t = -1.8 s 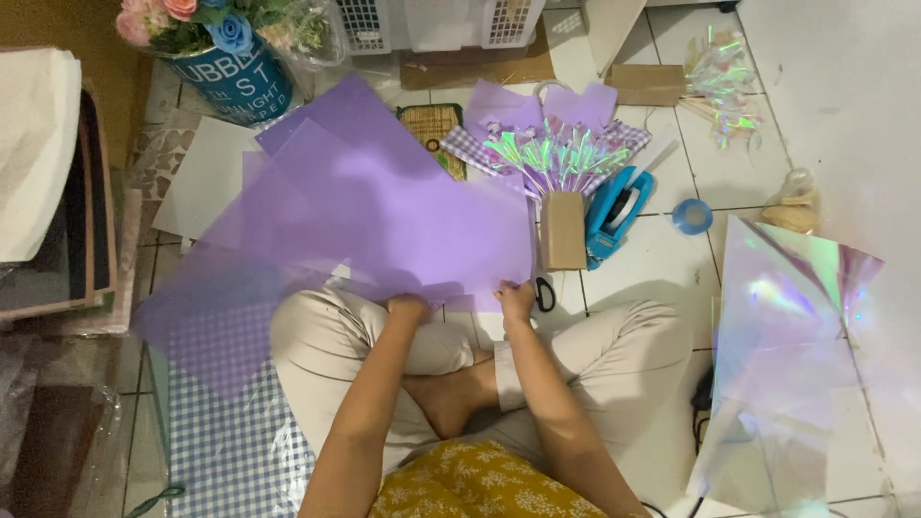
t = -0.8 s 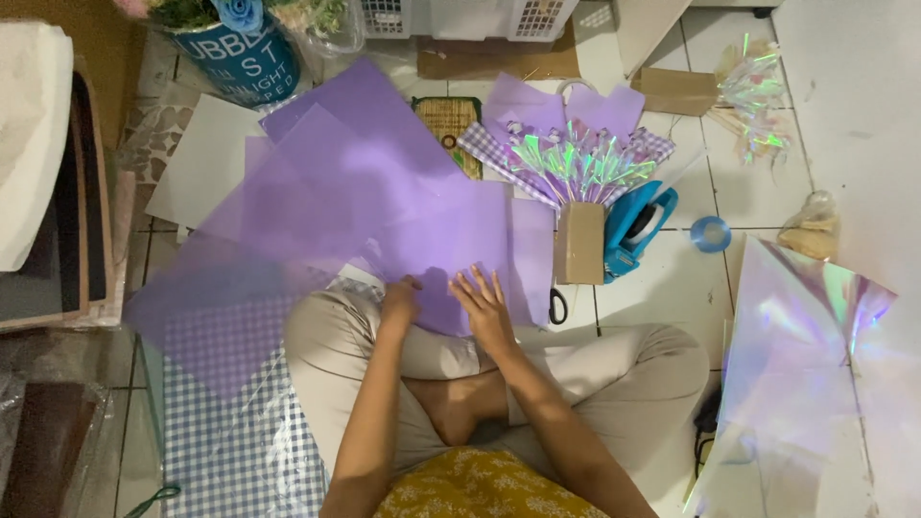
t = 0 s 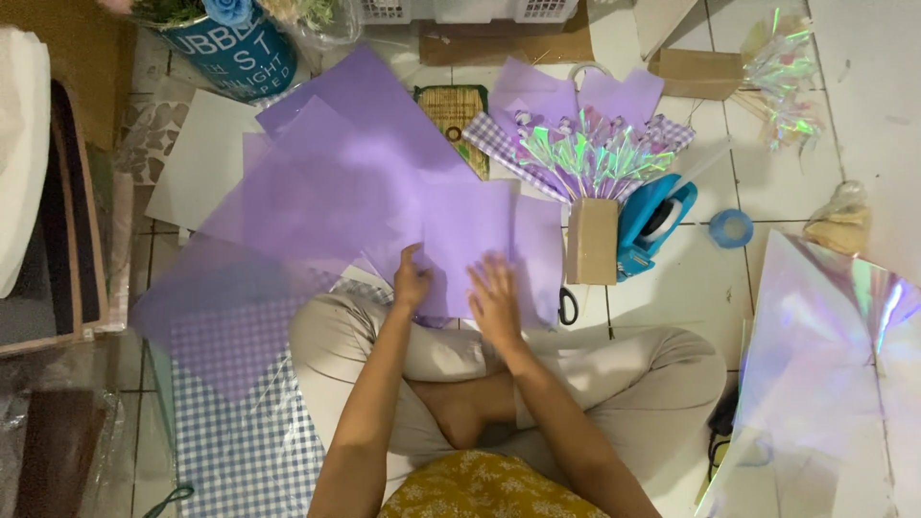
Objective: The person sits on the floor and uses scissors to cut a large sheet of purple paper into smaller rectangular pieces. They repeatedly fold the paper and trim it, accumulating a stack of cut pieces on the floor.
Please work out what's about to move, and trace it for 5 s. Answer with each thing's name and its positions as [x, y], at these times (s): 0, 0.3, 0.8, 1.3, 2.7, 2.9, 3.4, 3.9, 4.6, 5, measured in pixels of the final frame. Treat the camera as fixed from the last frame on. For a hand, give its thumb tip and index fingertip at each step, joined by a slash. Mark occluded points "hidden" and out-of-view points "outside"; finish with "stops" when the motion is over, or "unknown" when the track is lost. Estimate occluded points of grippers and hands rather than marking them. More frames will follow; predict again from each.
black-handled scissors: [564, 292] [564, 292] [564, 292] [564, 292] [564, 292] [564, 292] [564, 292] [564, 292] [564, 292] [560, 274]
small purple paper sheet: [466, 249] [470, 248] [471, 246] [471, 248] [449, 233] stops
left hand: [429, 272]/[419, 245] [431, 271]/[420, 242] [426, 267]/[421, 244] [428, 269]/[421, 245] [409, 261]/[401, 239] [408, 260]/[401, 239] [451, 267]/[458, 246] [449, 276]/[456, 255] [470, 300]/[454, 252] [470, 296]/[456, 251]
right hand: [467, 293]/[465, 268] [485, 283]/[488, 252] [477, 284]/[483, 253] [475, 284]/[479, 254] [466, 289]/[463, 261] [466, 291]/[464, 262] [466, 292]/[465, 266] [478, 286]/[485, 254] [557, 263]/[567, 246] [558, 301]/[574, 288]

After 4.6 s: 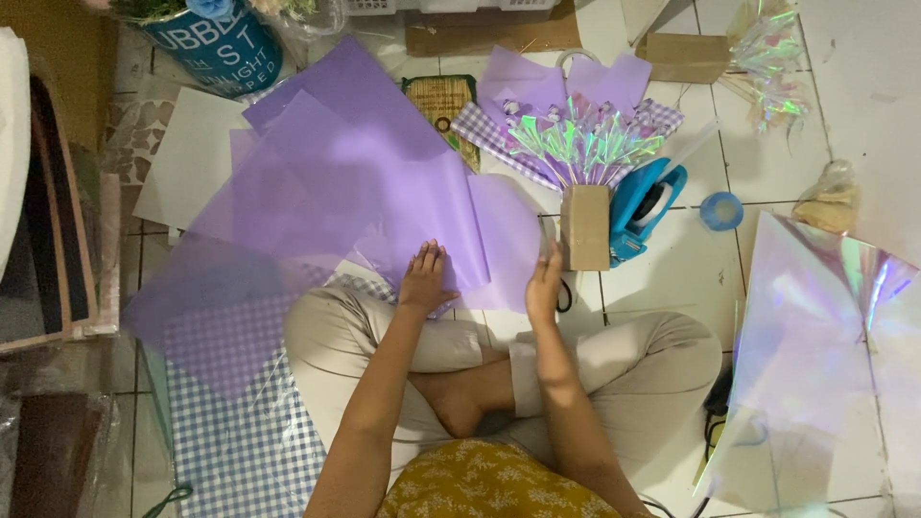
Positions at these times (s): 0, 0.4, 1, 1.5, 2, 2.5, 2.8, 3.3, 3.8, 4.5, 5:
black-handled scissors: [554, 262] [548, 269] [554, 303] [508, 263] [512, 265] [512, 265] [509, 269] [505, 271] [503, 319] [482, 314] [484, 307]
small purple paper sheet: [436, 224] [437, 224] [437, 223] [433, 224] [435, 225] [435, 226] [435, 223] [436, 218] [433, 225] [421, 230] [416, 231]
left hand: [459, 298]/[442, 250] [459, 294]/[443, 249] [458, 294]/[443, 248] [457, 291]/[441, 248] [457, 292]/[441, 248] [455, 288]/[438, 243] [459, 285]/[438, 243] [460, 272]/[439, 242] [432, 265]/[441, 239] [428, 260]/[440, 238] [427, 259]/[440, 236]
right hand: [544, 259]/[553, 241] [547, 296]/[562, 282] [557, 302]/[564, 302] [512, 269]/[518, 266] [466, 270]/[473, 272] [468, 260]/[473, 265] [507, 275]/[514, 272] [505, 301]/[523, 286] [513, 312]/[494, 351] [489, 317]/[480, 347] [489, 314]/[478, 342]

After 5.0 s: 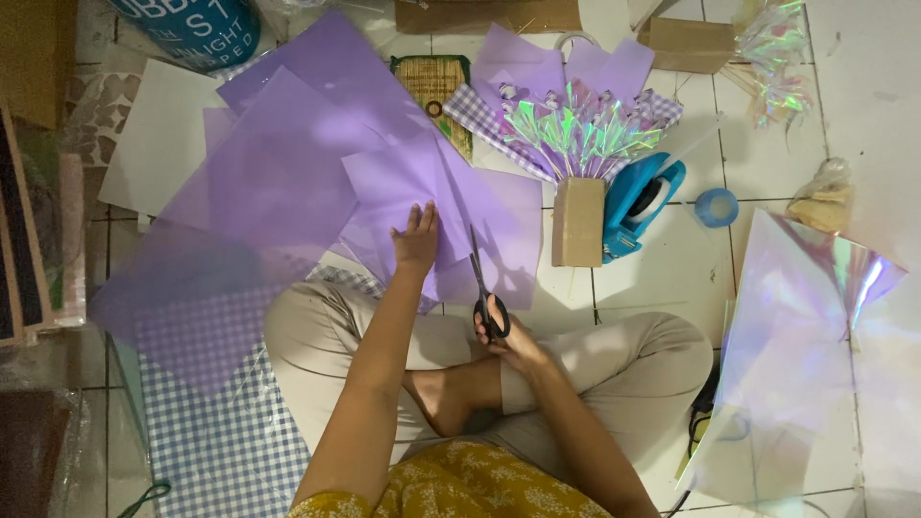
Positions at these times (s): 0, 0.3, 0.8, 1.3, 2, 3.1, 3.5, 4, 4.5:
black-handled scissors: [482, 286] [485, 287] [484, 281] [483, 275] [482, 270] [484, 281] [491, 285] [503, 295] [499, 303]
left hand: [423, 237]/[436, 213] [423, 237]/[436, 214] [424, 235]/[436, 213] [424, 236]/[436, 212] [424, 234]/[437, 212] [430, 237]/[437, 214] [437, 243]/[437, 214] [449, 254]/[449, 217] [461, 267]/[448, 218]
right hand: [487, 293]/[475, 321] [491, 295]/[482, 323] [487, 285]/[480, 316] [487, 282]/[481, 311] [486, 276]/[480, 305] [487, 280]/[475, 308] [495, 286]/[479, 317] [503, 292]/[494, 329] [502, 297]/[492, 340]

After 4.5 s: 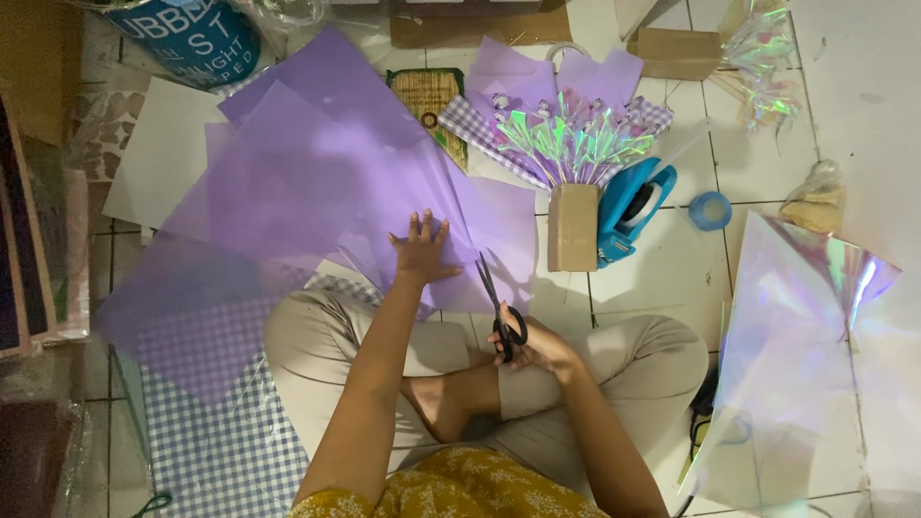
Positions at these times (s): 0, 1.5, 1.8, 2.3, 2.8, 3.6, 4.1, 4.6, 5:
black-handled scissors: [498, 305] [490, 294] [490, 291] [480, 277] [480, 277] [502, 300] [518, 241] stops
left hand: [460, 271]/[447, 224] [450, 248]/[448, 247] [435, 262]/[450, 219] [430, 267]/[446, 221] [431, 266]/[445, 221] [431, 267]/[446, 223] stops
right hand: [501, 299]/[492, 342] [501, 288]/[484, 325] [493, 294]/[483, 325] [480, 282]/[475, 308] [480, 283]/[478, 308] [496, 310]/[513, 333] [476, 271]/[483, 250] [461, 244]/[467, 243] [464, 246]/[469, 245]

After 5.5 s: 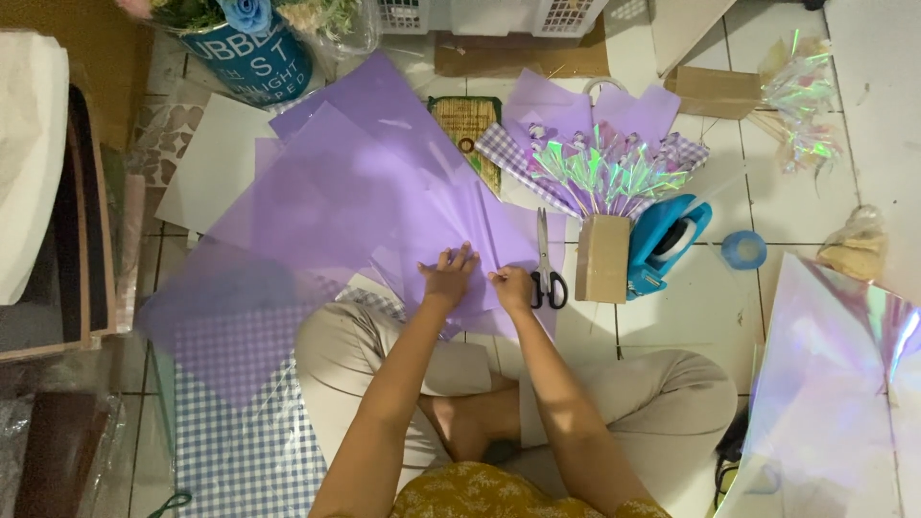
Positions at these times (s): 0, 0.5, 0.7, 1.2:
left hand: [463, 286]/[476, 259] [468, 274]/[475, 249] [465, 275]/[473, 250] [488, 306]/[480, 250]
right hand: [489, 275]/[494, 274] [493, 271]/[490, 260] [485, 283]/[480, 250] [533, 289]/[547, 280]

